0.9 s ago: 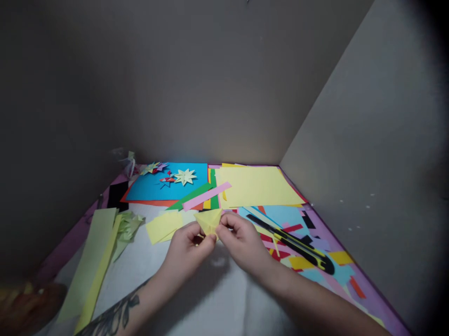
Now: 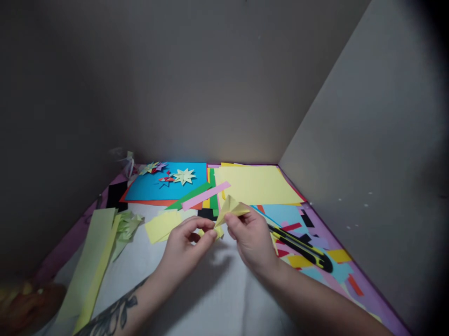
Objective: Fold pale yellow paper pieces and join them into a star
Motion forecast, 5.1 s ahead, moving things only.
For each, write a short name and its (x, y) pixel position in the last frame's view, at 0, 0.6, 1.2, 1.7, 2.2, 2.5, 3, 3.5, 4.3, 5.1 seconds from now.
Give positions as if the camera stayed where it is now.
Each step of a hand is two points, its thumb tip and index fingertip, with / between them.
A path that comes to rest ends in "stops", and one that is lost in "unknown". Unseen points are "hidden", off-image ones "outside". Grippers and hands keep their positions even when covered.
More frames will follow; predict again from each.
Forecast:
folded pale yellow paper star point: (229, 209) (229, 217) (223, 216) (225, 224) (216, 209) (223, 215) (223, 230) (224, 226) (224, 219) (230, 227)
left hand: (213, 229)/(214, 229) (211, 232)/(211, 241) (212, 228)/(210, 237) (213, 236)/(211, 246) (206, 220)/(203, 231) (207, 226)/(206, 235) (209, 231)/(213, 221) (212, 238)/(215, 231) (208, 230)/(207, 233) (208, 240)/(209, 238)
right hand: (227, 213)/(229, 219) (216, 226)/(220, 228) (222, 216)/(227, 224) (217, 227)/(218, 228) (230, 209)/(234, 200) (216, 224)/(220, 225) (227, 224)/(215, 229) (230, 223)/(219, 226) (221, 226)/(222, 233) (216, 231)/(226, 216)

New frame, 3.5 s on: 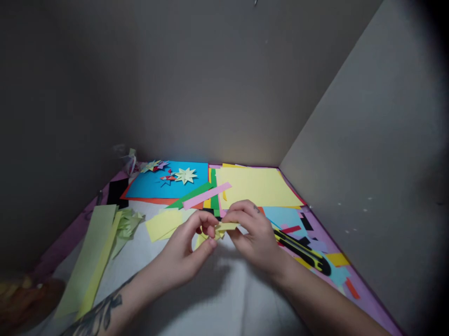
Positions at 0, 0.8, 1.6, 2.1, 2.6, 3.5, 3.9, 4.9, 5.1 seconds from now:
folded pale yellow paper star point: (227, 226) (227, 219) (232, 227) (224, 224) (238, 215) (233, 228) (224, 224) (219, 223) (218, 227)
left hand: (214, 238)/(217, 230) (211, 229)/(210, 233) (210, 239)/(212, 237) (208, 231)/(204, 222) (208, 228)/(206, 214) (209, 236)/(210, 247) (203, 230)/(203, 240) (212, 228)/(208, 234) (210, 230)/(209, 232)
right hand: (232, 223)/(221, 226) (223, 226)/(224, 233) (219, 231)/(229, 216) (220, 231)/(225, 205) (228, 219)/(233, 204) (215, 231)/(221, 211) (242, 202)/(247, 187) (217, 229)/(223, 228) (219, 232)/(223, 230)

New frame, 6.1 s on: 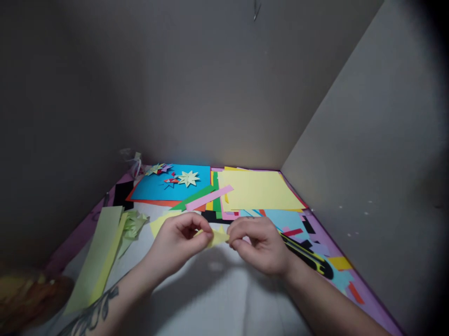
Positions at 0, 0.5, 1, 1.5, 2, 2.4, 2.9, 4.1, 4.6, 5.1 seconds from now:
folded pale yellow paper star point: (220, 237) (218, 235) (217, 226) (219, 234) (215, 232) (212, 221) (218, 226) (216, 228) (217, 233) (219, 237)
left hand: (210, 231)/(208, 235) (212, 236)/(211, 239) (199, 223)/(203, 225) (210, 234)/(214, 235) (201, 227)/(207, 233) (201, 215)/(202, 211) (208, 225)/(213, 222) (208, 225)/(210, 228) (210, 231)/(217, 231) (215, 236)/(221, 236)
right hand: (237, 239)/(232, 251) (224, 234)/(219, 243) (232, 224)/(231, 233) (225, 234)/(220, 239) (228, 230)/(224, 239) (233, 227)/(227, 223) (233, 224)/(221, 219) (221, 224)/(220, 223) (224, 228)/(222, 234) (227, 232)/(222, 239)

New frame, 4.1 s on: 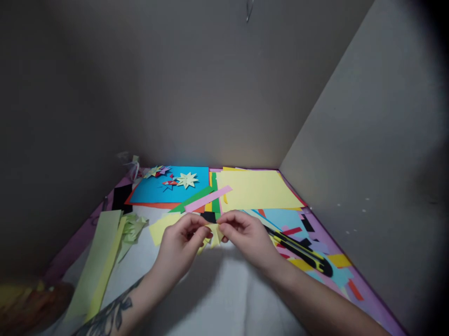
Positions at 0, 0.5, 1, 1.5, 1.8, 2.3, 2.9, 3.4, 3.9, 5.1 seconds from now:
folded pale yellow paper star point: (214, 231) (215, 236) (217, 240) (220, 240) (220, 237) (218, 235) (218, 238) (213, 236) (210, 229) (214, 234)
left hand: (206, 228)/(208, 231) (209, 234)/(215, 234) (213, 239)/(219, 238) (216, 240)/(221, 237) (215, 238)/(218, 243) (213, 234)/(214, 239) (215, 237)/(212, 239) (221, 242)/(220, 233) (201, 216)/(198, 227) (205, 226)/(208, 224)
right hand: (219, 227)/(218, 225) (222, 231)/(220, 237) (225, 234)/(220, 242) (226, 236)/(225, 244) (223, 237)/(225, 244) (224, 233)/(222, 240) (226, 235)/(225, 243) (225, 233)/(226, 240) (225, 227)/(228, 235) (226, 234)/(225, 232)

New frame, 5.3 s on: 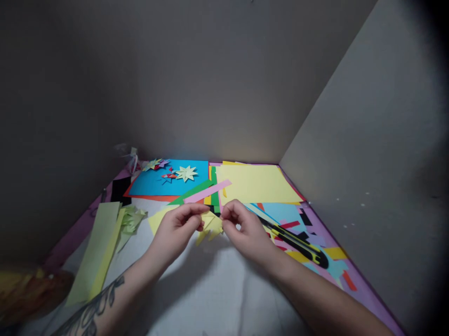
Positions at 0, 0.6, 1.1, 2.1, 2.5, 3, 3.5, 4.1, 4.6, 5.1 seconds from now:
folded pale yellow paper star point: (213, 223) (214, 226) (215, 228) (211, 226) (224, 213) (217, 223) (213, 230) (230, 226) (224, 233) (222, 237)
left hand: (201, 216)/(208, 211) (207, 221)/(209, 210) (211, 224)/(213, 214) (210, 218)/(209, 212) (207, 213)/(203, 209) (211, 220)/(210, 212) (211, 224)/(210, 216) (209, 233)/(220, 229) (213, 248)/(219, 241) (210, 251)/(217, 243)
right hand: (225, 223)/(225, 221) (221, 220)/(228, 219) (219, 223)/(223, 222) (216, 224)/(221, 218) (231, 209)/(236, 205) (224, 219)/(225, 214) (218, 225)/(219, 219) (238, 219)/(234, 217) (232, 220)/(227, 221) (226, 225)/(222, 229)

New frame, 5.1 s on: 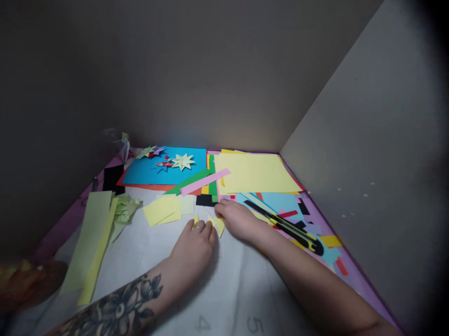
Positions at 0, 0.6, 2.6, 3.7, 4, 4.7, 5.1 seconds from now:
pale yellow paper square: (158, 210) (158, 210) (158, 210) (165, 213) (178, 229) (203, 245) (201, 241)
left hand: (207, 239)/(214, 232) (205, 238)/(212, 236) (144, 214)/(150, 201) (160, 226)/(163, 211) (180, 235)/(172, 202) (199, 245)/(198, 241) (198, 239)/(194, 237)
right hand: (223, 215)/(220, 218) (219, 219)/(220, 226) outside (220, 289)/(215, 292) (214, 259)/(206, 239) (217, 245)/(209, 229) (214, 254)/(208, 223)

